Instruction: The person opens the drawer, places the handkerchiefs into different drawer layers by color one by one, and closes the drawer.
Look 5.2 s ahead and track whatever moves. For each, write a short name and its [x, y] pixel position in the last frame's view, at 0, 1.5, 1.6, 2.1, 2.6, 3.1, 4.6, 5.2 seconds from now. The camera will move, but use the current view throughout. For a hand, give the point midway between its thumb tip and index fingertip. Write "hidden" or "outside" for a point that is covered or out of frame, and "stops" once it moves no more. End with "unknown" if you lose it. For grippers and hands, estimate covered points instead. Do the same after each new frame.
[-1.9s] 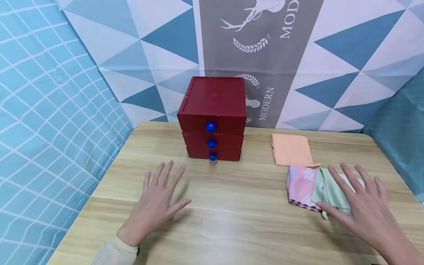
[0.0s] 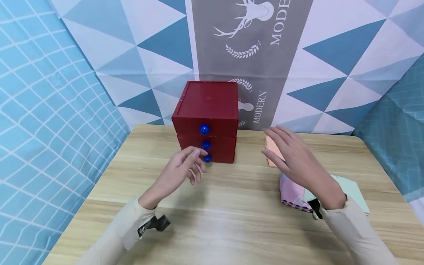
red drawer with blue knob: [205, 127] [205, 127] [205, 127] [205, 129] [204, 135] [203, 140] [199, 160] [199, 160]
left hand: [200, 154] [203, 132] [202, 132] [202, 136] [201, 143] [200, 152] [194, 195] [194, 196]
right hand: [262, 142] [225, 115] stops

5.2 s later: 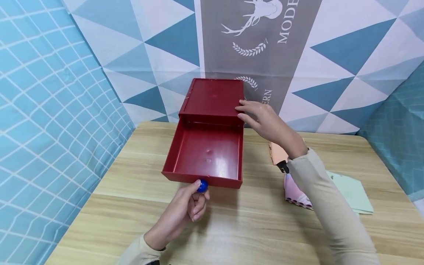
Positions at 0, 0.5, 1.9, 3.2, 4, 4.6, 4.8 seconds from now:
pink patterned handkerchief: [295, 192] [295, 192] [298, 186] [286, 169] [290, 151] [279, 129] [273, 125]
right hand: [234, 113] [262, 123] [297, 173] [295, 159] [300, 145] [292, 117] [284, 112]

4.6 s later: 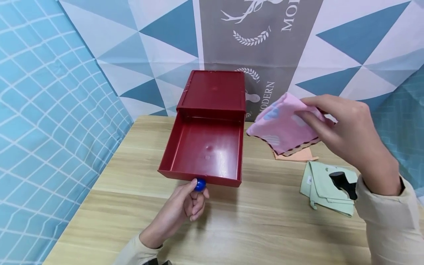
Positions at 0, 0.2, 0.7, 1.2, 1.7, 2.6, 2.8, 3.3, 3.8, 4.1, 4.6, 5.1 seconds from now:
red drawer with blue knob: [203, 155] [203, 155] [204, 155] [201, 168] [201, 172] [202, 173] [202, 173] [200, 168] [201, 164] [202, 161] [204, 156] [206, 149]
pink patterned handkerchief: [284, 127] [278, 123] [245, 121] [208, 139] [206, 149] [211, 146] stops
left hand: [199, 191] [198, 191] [199, 188] [198, 187] [199, 188] [201, 189] [201, 188] [199, 183] [200, 180] [200, 175] [203, 170] [205, 162]
right hand: [297, 113] [289, 107] [239, 102] [200, 115] [197, 128] [203, 120] [215, 103] [235, 106] stops

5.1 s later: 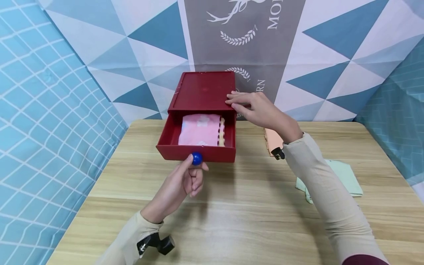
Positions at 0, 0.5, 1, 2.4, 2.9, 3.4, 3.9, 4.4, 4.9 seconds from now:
red drawer with blue knob: [197, 150] [198, 143] [200, 133] [202, 119] stops
red drawer with blue knob: hidden hidden hidden [205, 136] [206, 135] [205, 139] [205, 142] [204, 148] [203, 154]
left hand: [196, 163] [197, 154] [198, 143] [200, 145] [203, 140] [202, 145] [202, 150] [202, 161] [201, 176]

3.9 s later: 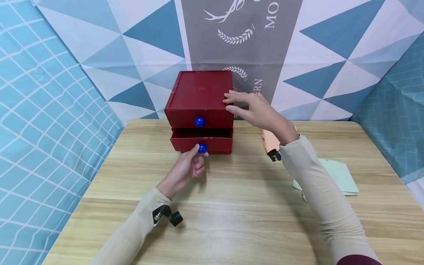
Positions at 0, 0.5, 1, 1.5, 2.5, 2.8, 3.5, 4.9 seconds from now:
red drawer with blue knob: [202, 142] [201, 148] [201, 154] [200, 159] [198, 163] stops
left hand: [199, 150] [199, 161] [198, 176] [196, 186] [193, 196] stops

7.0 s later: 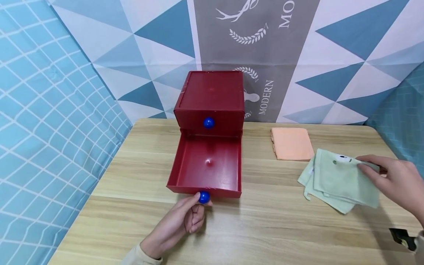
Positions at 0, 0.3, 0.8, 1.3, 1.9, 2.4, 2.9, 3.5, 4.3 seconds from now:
red drawer with blue knob: [207, 168] [207, 168] [208, 169] [208, 169] [208, 169] [209, 168] [208, 181] [207, 185] [207, 187]
light green handkerchief: [341, 180] [343, 175] [331, 170] [305, 156] hidden [271, 150] [236, 152] [208, 156] [209, 160]
right hand: [359, 163] [362, 160] [357, 160] [340, 157] [323, 145] [297, 136] [246, 136] [211, 141] [210, 142]

